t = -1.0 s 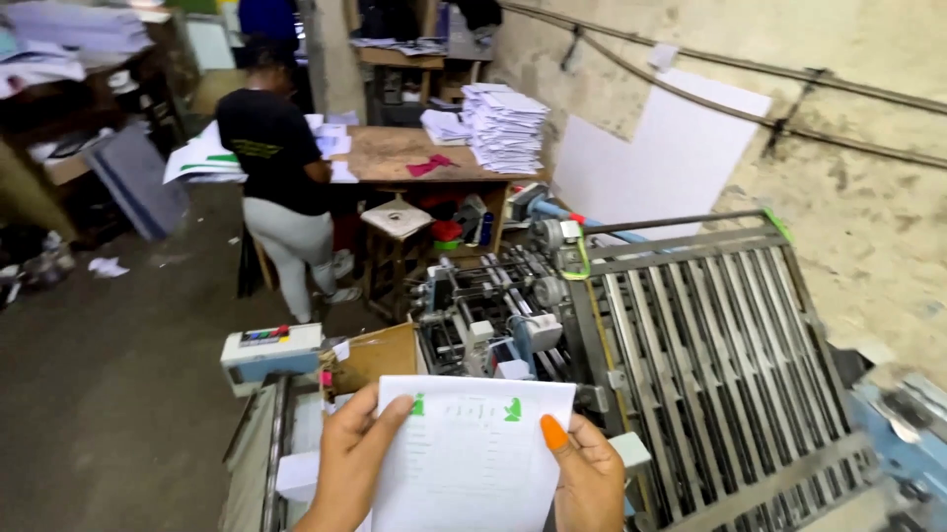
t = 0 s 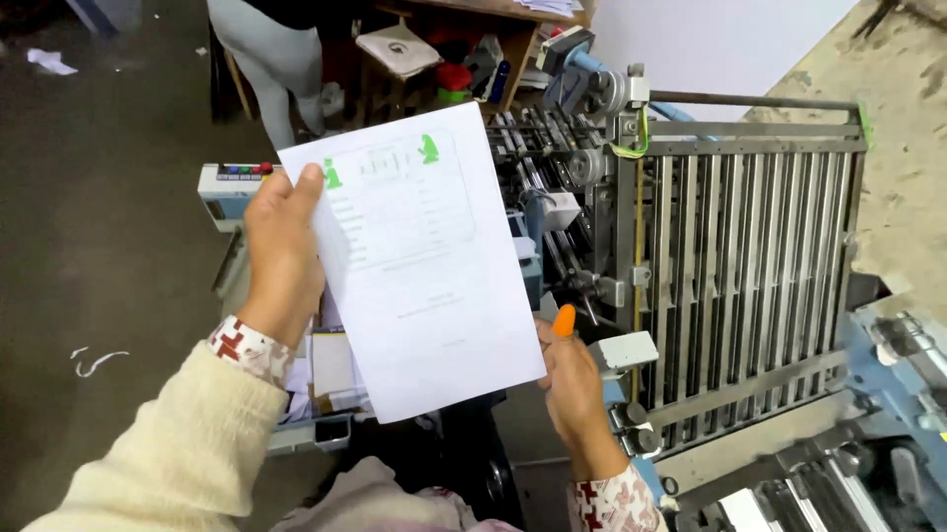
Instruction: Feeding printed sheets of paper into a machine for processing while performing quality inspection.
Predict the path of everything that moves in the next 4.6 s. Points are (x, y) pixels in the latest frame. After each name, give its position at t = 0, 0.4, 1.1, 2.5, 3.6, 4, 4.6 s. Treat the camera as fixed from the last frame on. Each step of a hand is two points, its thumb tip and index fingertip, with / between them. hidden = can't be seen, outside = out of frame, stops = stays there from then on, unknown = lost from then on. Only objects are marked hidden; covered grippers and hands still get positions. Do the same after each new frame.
white sheet with green print: (419, 263) (406, 258) (404, 257) (405, 227) (481, 276) (505, 286) (522, 297)
left hand: (314, 170)/(323, 180) (300, 165)/(313, 171) (295, 165)/(309, 159) (324, 215)/(334, 196) (357, 246)/(363, 222) (384, 268)/(399, 254) (392, 243)/(412, 250)
right hand: (557, 334)/(524, 344) (560, 328)/(553, 384) (503, 343)/(501, 319) (549, 320)/(532, 341) (607, 305)/(604, 289) (616, 304)/(622, 284) (620, 299)/(634, 285)

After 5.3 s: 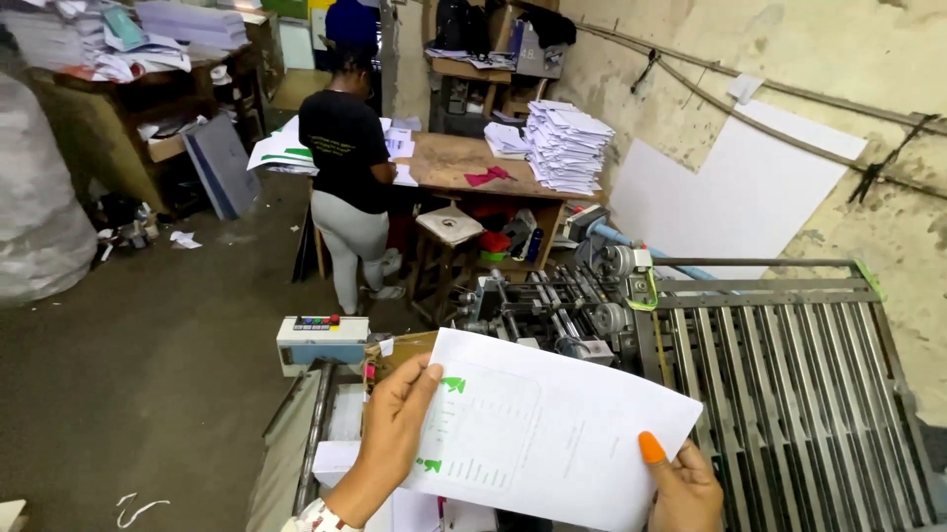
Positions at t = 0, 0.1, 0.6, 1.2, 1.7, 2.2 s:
white sheet with green print: (552, 434) (553, 435) (542, 438) (517, 441) stops
left hand: (438, 370)/(458, 365) (438, 371)/(460, 365) (426, 367)/(439, 390) (412, 373)/(425, 384) (428, 383)/(430, 368) (421, 383)/(425, 372)
right hand: (643, 436)/(659, 421) (642, 435)/(659, 423) (641, 442)/(654, 427) (632, 445)/(634, 429) stops

